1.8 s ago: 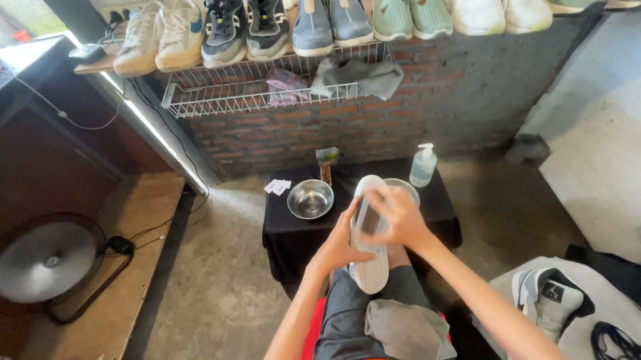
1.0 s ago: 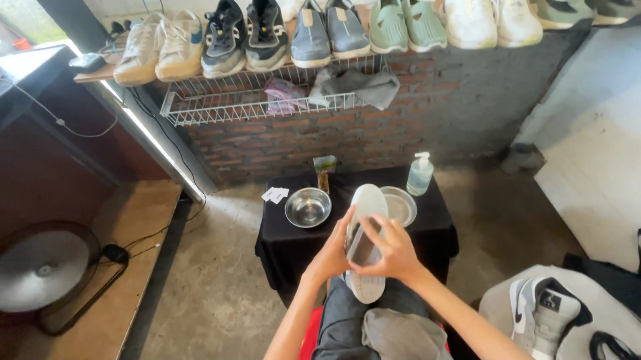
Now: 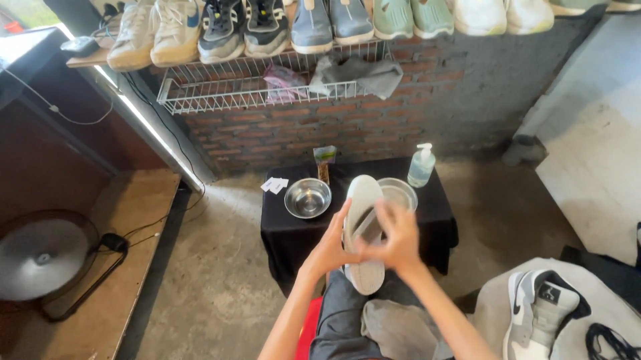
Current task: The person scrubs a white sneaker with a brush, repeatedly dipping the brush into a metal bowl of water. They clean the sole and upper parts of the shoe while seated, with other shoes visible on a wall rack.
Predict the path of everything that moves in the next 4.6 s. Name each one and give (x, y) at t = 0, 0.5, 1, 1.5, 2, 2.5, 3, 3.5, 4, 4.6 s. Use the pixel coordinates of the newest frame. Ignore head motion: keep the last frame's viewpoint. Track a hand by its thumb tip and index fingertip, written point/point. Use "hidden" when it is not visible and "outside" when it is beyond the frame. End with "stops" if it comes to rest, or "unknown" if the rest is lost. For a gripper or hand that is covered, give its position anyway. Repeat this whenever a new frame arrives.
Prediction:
rectangular shoe brush: (369, 227) (385, 213) (374, 226) (373, 223) (372, 222) (360, 227) (387, 187) (377, 192) (386, 203) (375, 209)
left hand: (364, 258)/(348, 196) (369, 262)/(352, 197) (368, 264)/(351, 199) (367, 263)/(353, 198) (368, 266)/(351, 201) (370, 263)/(354, 200) (372, 266)/(357, 201) (374, 270)/(361, 208) (371, 266)/(358, 204) (366, 264)/(345, 202)
right hand: (351, 242)/(375, 205) (366, 219)/(395, 193) (357, 239)/(379, 204) (358, 232)/(386, 200) (355, 232)/(378, 197) (340, 244)/(361, 203) (370, 197)/(391, 161) (360, 204)/(380, 164) (369, 211)/(397, 177) (358, 224)/(379, 181)

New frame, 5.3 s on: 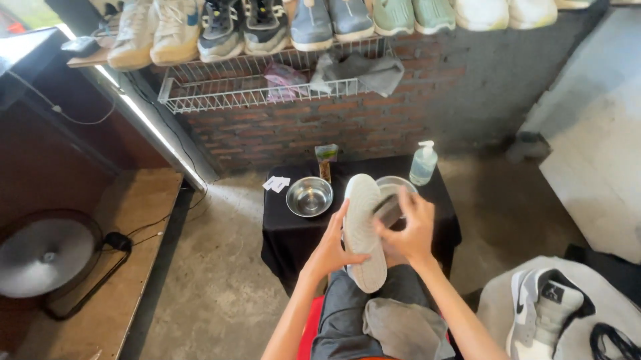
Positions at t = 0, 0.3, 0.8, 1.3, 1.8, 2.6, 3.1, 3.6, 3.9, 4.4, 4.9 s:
rectangular shoe brush: (389, 210) (387, 217) (370, 238) (373, 215) (357, 256) (369, 222) (393, 182) (376, 194) (415, 197) (439, 197) (439, 199)
left hand: (368, 261)/(347, 197) (367, 256)/(343, 191) (344, 218)/(340, 193) (346, 218)/(343, 196) (348, 219)/(345, 195) (357, 238)/(363, 197) (361, 236)/(348, 194) (367, 244)/(353, 198) (356, 248)/(334, 203) (348, 239)/(325, 200) (350, 230)/(330, 193)
right hand: (371, 221)/(399, 190) (368, 229)/(393, 194) (351, 254)/(368, 213) (354, 225)/(380, 191) (341, 278)/(348, 234) (351, 246)/(370, 198) (375, 197)/(398, 158) (361, 207)/(376, 162) (409, 191)/(415, 183) (427, 203)/(450, 186) (424, 212)/(460, 194)

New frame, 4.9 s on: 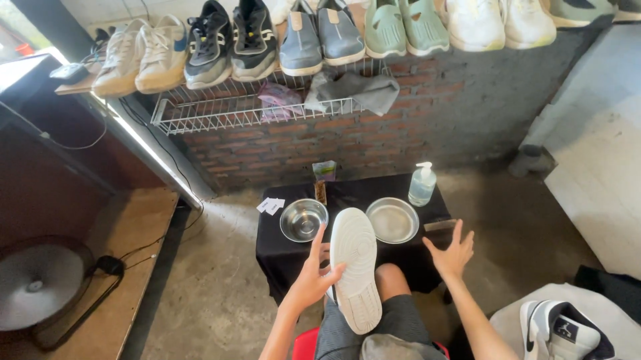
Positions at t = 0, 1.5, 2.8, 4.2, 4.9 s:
white and grey high-top sneaker: (355, 269) (342, 272) (352, 276) (338, 271) (339, 271)
grey wiping cloth: (397, 348) (363, 273) (396, 280) (379, 306) (397, 295)
left hand: (343, 265)/(323, 224) (346, 290)/(319, 219) (351, 296)/(330, 232) (341, 293)/(310, 229) (338, 292)/(308, 230)
right hand: (425, 237)/(463, 219) (360, 251)/(358, 239) (403, 236)/(406, 230) (376, 303)/(361, 284) (397, 285)/(379, 271)

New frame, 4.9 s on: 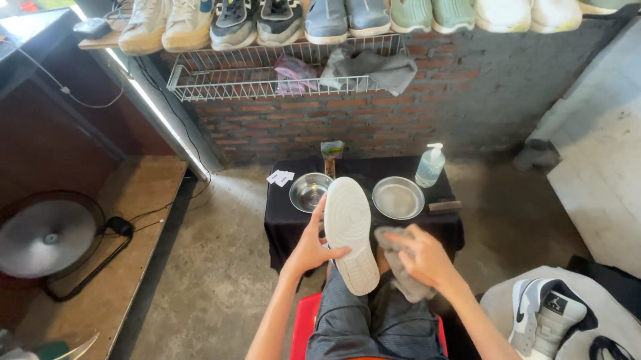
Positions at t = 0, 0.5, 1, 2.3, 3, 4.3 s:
white and grey high-top sneaker: (351, 235) (364, 249) (375, 249) (359, 235) (353, 223) (350, 227)
grey wiping cloth: (403, 262) (373, 217) (415, 230) (402, 269) (397, 286) (374, 260)
left hand: (349, 253)/(323, 196) (367, 261)/(359, 208) (378, 270)/(376, 217) (359, 253)/(324, 194) (352, 224)/(325, 180) (349, 217)/(319, 182)
right hand: (403, 254)/(387, 240) (377, 205)/(362, 190) (419, 197)/(410, 193) (402, 255)/(386, 240) (389, 271)/(367, 262) (380, 247)/(370, 223)

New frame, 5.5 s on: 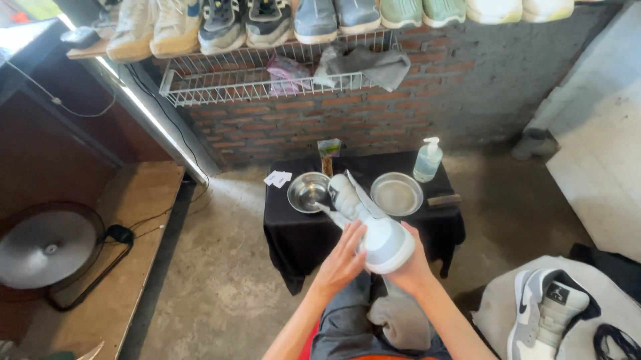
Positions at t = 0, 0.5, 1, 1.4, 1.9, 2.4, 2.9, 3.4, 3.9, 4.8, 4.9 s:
white and grey high-top sneaker: (371, 226) (389, 205) (395, 192) (387, 201) (371, 215) (359, 225) (356, 218) (352, 217) (357, 218) stops
rectangular shoe brush: (444, 200) (444, 200) (444, 200) (444, 200) (444, 200) (444, 200) (444, 200) (447, 195) (405, 184) (397, 182) (404, 173)
left hand: (362, 257)/(366, 249) (358, 253)/(344, 264) (407, 345)/(411, 307) (418, 343)/(398, 341) (364, 204)/(343, 161) (360, 197)/(350, 170) (361, 203)/(345, 173) (358, 205)/(342, 176) (360, 213)/(348, 180) stops
right hand: (400, 224)/(378, 225) (413, 224)/(402, 182) (399, 220)/(412, 169) (393, 231)/(409, 180) (375, 251)/(394, 194) (363, 263)/(376, 205) (427, 212)/(456, 191) (431, 200)/(463, 193) (391, 201)/(406, 178) (385, 195)/(403, 176) (389, 183)/(412, 164)

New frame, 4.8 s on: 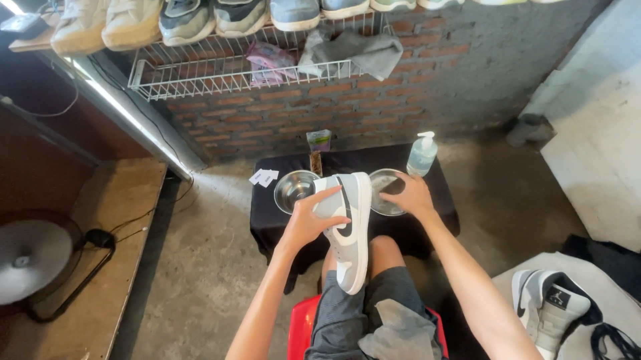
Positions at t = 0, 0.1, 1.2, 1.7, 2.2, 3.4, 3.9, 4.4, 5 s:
rectangular shoe brush: (389, 185) (397, 177) (384, 220) (378, 210) (378, 231) (373, 195) (371, 229) (368, 250) (364, 250)
left hand: (350, 222)/(340, 185) (351, 223)/(341, 187) (356, 227)/(349, 189) (362, 233)/(360, 197) (361, 234)/(360, 196) (350, 227)/(345, 191) (348, 221)/(341, 185) stops
right hand: (377, 195)/(396, 174) (381, 183)/(404, 161) (386, 234)/(381, 186) (384, 222)/(372, 177) (382, 247)/(366, 208) (364, 216)/(366, 170) (367, 237)/(355, 203) (367, 263)/(354, 224) (360, 265)/(352, 223)

